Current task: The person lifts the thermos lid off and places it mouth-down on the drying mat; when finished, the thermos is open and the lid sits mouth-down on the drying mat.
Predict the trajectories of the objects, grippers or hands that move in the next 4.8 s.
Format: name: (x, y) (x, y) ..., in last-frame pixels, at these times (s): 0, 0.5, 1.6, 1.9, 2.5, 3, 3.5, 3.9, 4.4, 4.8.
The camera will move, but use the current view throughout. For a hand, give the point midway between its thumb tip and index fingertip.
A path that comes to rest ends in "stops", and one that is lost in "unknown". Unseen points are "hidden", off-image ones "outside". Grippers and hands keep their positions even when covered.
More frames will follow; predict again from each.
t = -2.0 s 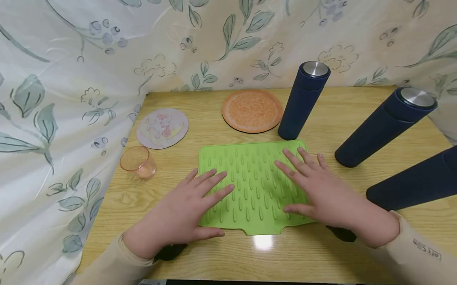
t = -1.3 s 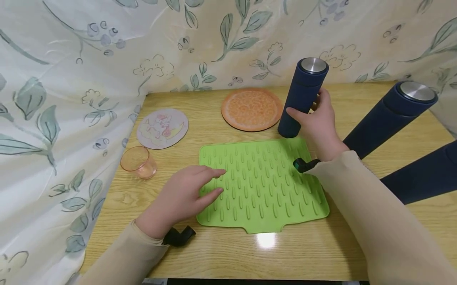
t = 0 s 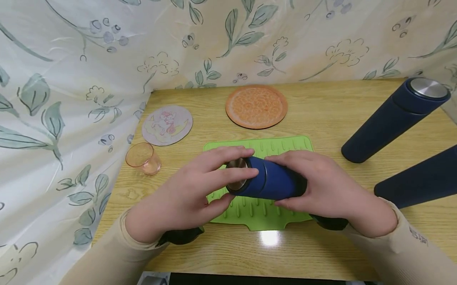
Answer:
navy thermos body: (283, 181) (274, 184) (271, 184) (268, 186) (266, 185) (294, 151) (326, 107) (325, 104) (323, 100) (323, 103)
navy lid with silver top: (246, 177) (237, 180) (235, 183) (229, 186) (222, 185) (212, 161) (223, 159) (225, 158) (223, 157) (225, 161)
left hand: (246, 184) (241, 181) (236, 189) (232, 186) (228, 186) (220, 161) (229, 158) (231, 157) (229, 153) (222, 163)
right hand: (272, 183) (268, 187) (265, 186) (262, 189) (263, 187) (294, 152) (330, 102) (329, 97) (327, 94) (328, 102)

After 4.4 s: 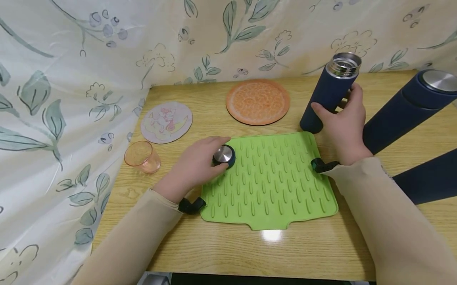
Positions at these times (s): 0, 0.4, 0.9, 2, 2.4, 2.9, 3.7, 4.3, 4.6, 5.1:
navy thermos body: (390, 121) (390, 121) (390, 121) (381, 129) (354, 137) (303, 179) (282, 191) (281, 184) (283, 182) (277, 186)
navy lid with silver top: (433, 89) (433, 89) (433, 89) (426, 94) (386, 105) (266, 167) (243, 195) (243, 187) (247, 184) (238, 188)
left hand: (230, 151) (224, 161) (224, 176) (230, 186) (234, 184) (242, 187) (248, 203) (255, 195) (245, 194) (244, 187)
right hand: (332, 88) (333, 96) (401, 123) (390, 121) (355, 134) (295, 179) (278, 193) (278, 186) (279, 184) (277, 187)

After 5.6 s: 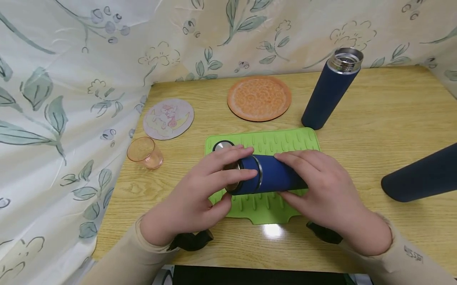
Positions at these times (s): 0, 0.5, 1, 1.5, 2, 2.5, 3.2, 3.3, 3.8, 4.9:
navy thermos body: (281, 173) (279, 175) (280, 172) (281, 171) (282, 166) (350, 121) (387, 115) (391, 113) (396, 104) (397, 105)
navy lid with silver top: (243, 174) (239, 176) (240, 173) (241, 172) (235, 165) (252, 165) (261, 184) stops
left hand: (241, 181) (244, 175) (243, 178) (238, 181) (236, 168) (255, 170) (266, 185) (266, 186) (267, 184) (262, 201)
right hand: (279, 175) (278, 177) (279, 174) (280, 174) (288, 170) (350, 126) (387, 113) (391, 112) (399, 101) (452, 192)

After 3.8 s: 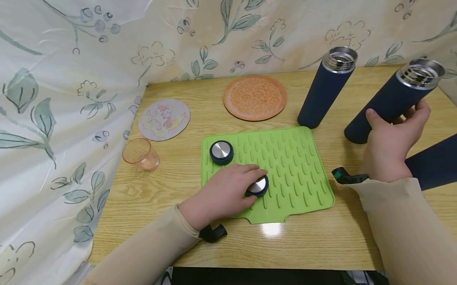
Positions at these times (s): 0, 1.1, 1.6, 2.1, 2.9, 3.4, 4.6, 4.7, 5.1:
navy thermos body: (433, 164) (433, 164) (416, 168) (362, 164) (297, 187) (294, 183) (301, 180) (298, 181) (289, 189)
navy lid with black top: hidden hidden hidden (381, 137) (258, 181) (255, 177) (266, 173) (263, 174) (250, 188)
left hand: (263, 185) (258, 202) (260, 209) (258, 193) (267, 191) (267, 182) (264, 192) (262, 188) (256, 188)
right hand: (394, 100) (446, 190) (445, 169) (368, 158) (285, 186) (285, 183) (290, 181) (290, 182) (283, 189)

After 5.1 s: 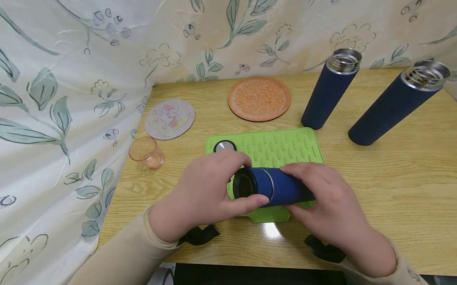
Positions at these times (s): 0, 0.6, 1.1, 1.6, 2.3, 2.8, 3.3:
navy thermos body: (291, 187) (297, 182) (296, 186) (296, 184) (337, 162) (414, 151) (419, 154)
navy lid with black top: (253, 186) (261, 179) (256, 180) (257, 182) (254, 164) (272, 143) (290, 143)
left hand: (259, 186) (267, 188) (264, 183) (262, 187) (262, 165) (281, 142) (297, 142)
right hand: (286, 188) (290, 185) (288, 188) (289, 188) (340, 165) (419, 148) (429, 151)

